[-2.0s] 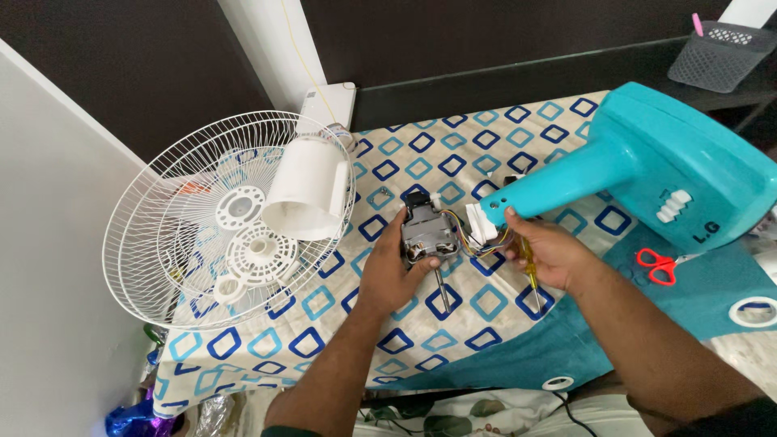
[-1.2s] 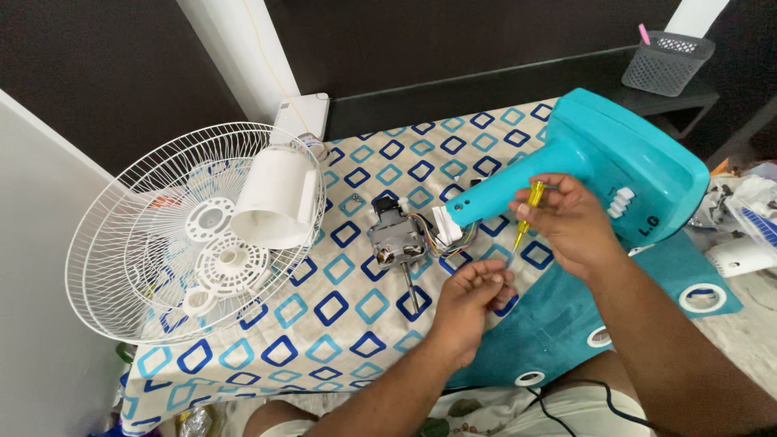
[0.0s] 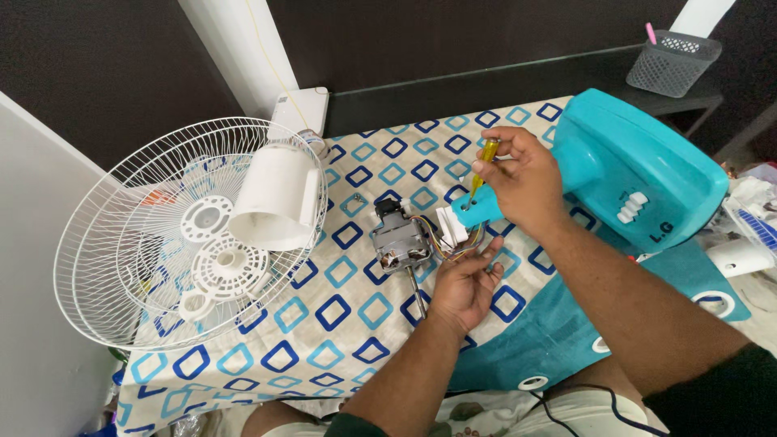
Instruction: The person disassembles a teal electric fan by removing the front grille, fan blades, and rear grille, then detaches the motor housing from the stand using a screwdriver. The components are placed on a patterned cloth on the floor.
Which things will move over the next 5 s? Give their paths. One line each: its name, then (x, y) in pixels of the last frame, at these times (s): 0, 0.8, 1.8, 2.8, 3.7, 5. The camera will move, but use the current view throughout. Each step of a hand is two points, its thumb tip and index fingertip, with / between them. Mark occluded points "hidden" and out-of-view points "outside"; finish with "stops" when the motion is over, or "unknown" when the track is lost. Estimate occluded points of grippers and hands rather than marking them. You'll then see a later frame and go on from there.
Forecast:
yellow-handled screwdriver: (483, 165) (475, 169) stops
right hand: (476, 167)/(484, 137) (465, 170)/(465, 145) (471, 170)/(472, 145) (472, 176)/(474, 147) (468, 176)/(466, 143) (471, 175)/(472, 147)

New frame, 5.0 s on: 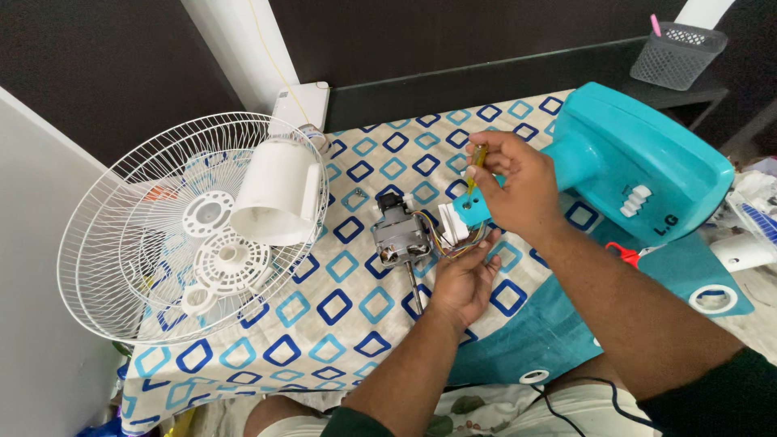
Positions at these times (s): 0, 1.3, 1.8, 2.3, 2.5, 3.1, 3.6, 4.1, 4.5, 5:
yellow-handled screwdriver: (476, 168) (483, 201) (521, 237) (556, 269) (557, 280) (553, 265) (544, 261) (540, 270) (540, 271) (556, 270)
long metal bolt: hidden (469, 205) (515, 206) (533, 237) (530, 237) (528, 240) (509, 243) (500, 265) (502, 272) (432, 279)
left hand: (486, 245)/(480, 227) (489, 246)/(490, 229) (509, 254)/(514, 232) (537, 294)/(532, 264) (521, 289)/(498, 241) (489, 291)/(507, 276) (493, 274)/(491, 271) (494, 273)/(503, 264) (495, 279)/(505, 270) (427, 278)/(443, 276)
right hand: (472, 169)/(473, 141) (471, 214)/(470, 205) (527, 190)/(520, 199) (547, 225)/(541, 236) (545, 229)/(538, 234) (520, 248)/(528, 241) (511, 254)/(508, 247) (509, 271)/(500, 260) (509, 276)/(498, 253) (524, 255)/(514, 243)

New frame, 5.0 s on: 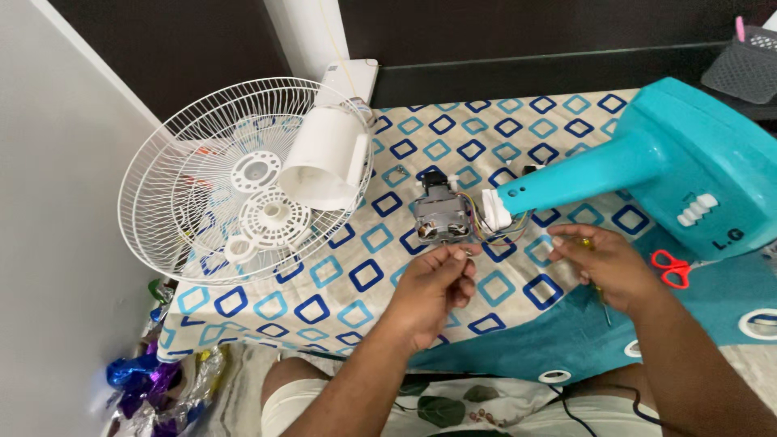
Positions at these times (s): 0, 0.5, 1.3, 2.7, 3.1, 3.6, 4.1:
yellow-handled screwdriver: (592, 265) (593, 258) (595, 259) (590, 260) (591, 260) (591, 260) (562, 280)
long metal bolt: (467, 254) (404, 259) (314, 266) stops
left hand: (463, 252)/(478, 253) (347, 259)/(351, 247) (348, 278)/(335, 258) (341, 275)/(334, 270) (321, 278)/(317, 270) (332, 279)/(327, 274) (457, 318)/(451, 300)
right hand: (561, 246)/(551, 233) (560, 244)/(553, 233) (559, 244)/(556, 233) (556, 247)/(552, 235) (554, 247)/(551, 236) (557, 249)/(552, 231) (561, 259)/(564, 250)

